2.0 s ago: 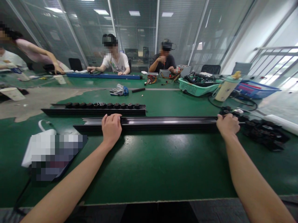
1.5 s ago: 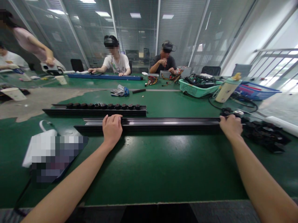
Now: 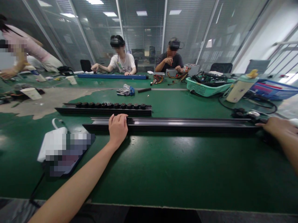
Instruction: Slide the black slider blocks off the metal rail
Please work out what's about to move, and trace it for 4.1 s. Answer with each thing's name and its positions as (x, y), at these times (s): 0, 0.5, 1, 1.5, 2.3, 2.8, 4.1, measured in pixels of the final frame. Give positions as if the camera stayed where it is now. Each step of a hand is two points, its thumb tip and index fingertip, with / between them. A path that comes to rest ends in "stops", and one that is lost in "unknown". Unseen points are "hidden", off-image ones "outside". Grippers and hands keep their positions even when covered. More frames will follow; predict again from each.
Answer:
black slider block: (130, 120) (130, 120) (121, 121) (122, 120) (123, 121) (125, 121) (131, 121)
left hand: (125, 118)/(129, 117) (120, 117)/(124, 114) (111, 120)/(115, 118) stops
right hand: (253, 115)/(266, 120) (203, 109)/(204, 111) (118, 125)/(115, 123) (117, 124)/(114, 124) (121, 124)/(118, 126) (123, 124)/(119, 125) (127, 124)/(123, 125)

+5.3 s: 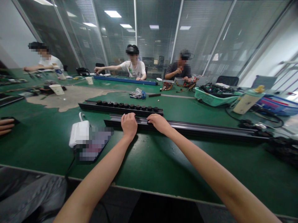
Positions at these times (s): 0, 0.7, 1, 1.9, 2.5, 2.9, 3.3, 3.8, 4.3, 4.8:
black slider block: (149, 120) (151, 121) (152, 121) (155, 121) (157, 121) (158, 122) (160, 122) (163, 122) (165, 122) (167, 122)
right hand: (150, 121)/(146, 122) (152, 122)/(148, 122) (152, 122)/(148, 122) (155, 122)/(151, 122) (157, 122)/(153, 123) (159, 122)/(155, 122) (161, 122)/(157, 123) (164, 123)/(159, 123) (166, 123)/(161, 123) (168, 123)/(163, 123)

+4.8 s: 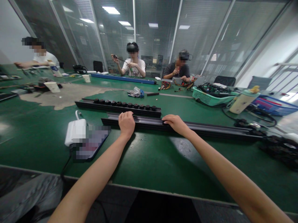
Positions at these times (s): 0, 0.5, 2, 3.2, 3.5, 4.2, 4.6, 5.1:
black slider block: (164, 121) (167, 121) (172, 122) (176, 123) (177, 123) (179, 122) (181, 122) (183, 120)
right hand: (165, 122)/(161, 122) (167, 122)/(163, 122) (173, 123)/(169, 123) (177, 123)/(173, 124) (178, 123)/(174, 124) (180, 124)/(175, 124) (182, 124)/(177, 123) (183, 124)/(178, 120)

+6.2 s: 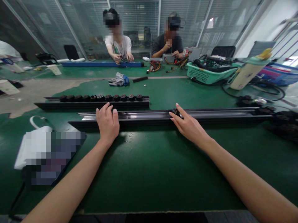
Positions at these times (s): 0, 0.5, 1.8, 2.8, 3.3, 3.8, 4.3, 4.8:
black slider block: (176, 113) (178, 113) (178, 112) (182, 112) (185, 112) (186, 112) (188, 112) (189, 112)
right hand: (172, 120)/(168, 114) (174, 119)/(170, 113) (175, 119)/(171, 114) (179, 117)/(176, 113) (181, 115)/(179, 115) (182, 114)/(180, 116) (183, 113)/(182, 116) (185, 113)/(183, 116)

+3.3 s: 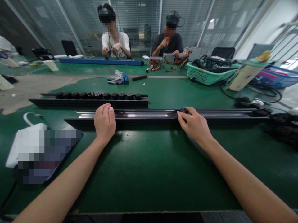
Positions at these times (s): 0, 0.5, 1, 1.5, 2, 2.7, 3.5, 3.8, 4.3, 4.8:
black slider block: (183, 112) (185, 112) (186, 112) (187, 112) (189, 113) (190, 113) (191, 113) (192, 113) (194, 113) (196, 113)
right hand: (180, 115)/(177, 115) (180, 114)/(179, 116) (182, 113)/(180, 116) (183, 113)/(181, 116) (185, 112)/(183, 115) (184, 110)/(183, 114) (187, 111)/(186, 114) (188, 111)/(187, 114) (190, 110)/(188, 114) (192, 110)/(191, 114)

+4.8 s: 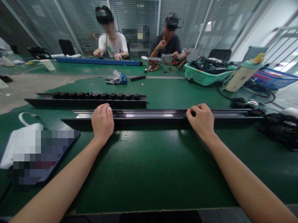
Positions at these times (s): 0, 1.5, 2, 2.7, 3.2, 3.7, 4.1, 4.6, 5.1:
black slider block: (193, 113) (199, 112) (202, 111) (203, 111) (205, 111) (207, 111) (208, 111) (209, 111) (211, 111)
right hand: (189, 110)/(188, 114) (196, 109)/(195, 112) (200, 109)/(198, 111) (202, 109)/(201, 111) (204, 109)/(202, 110) (207, 109)/(205, 110) (208, 109)/(205, 110) (209, 109)/(207, 110) (211, 108)/(209, 109)

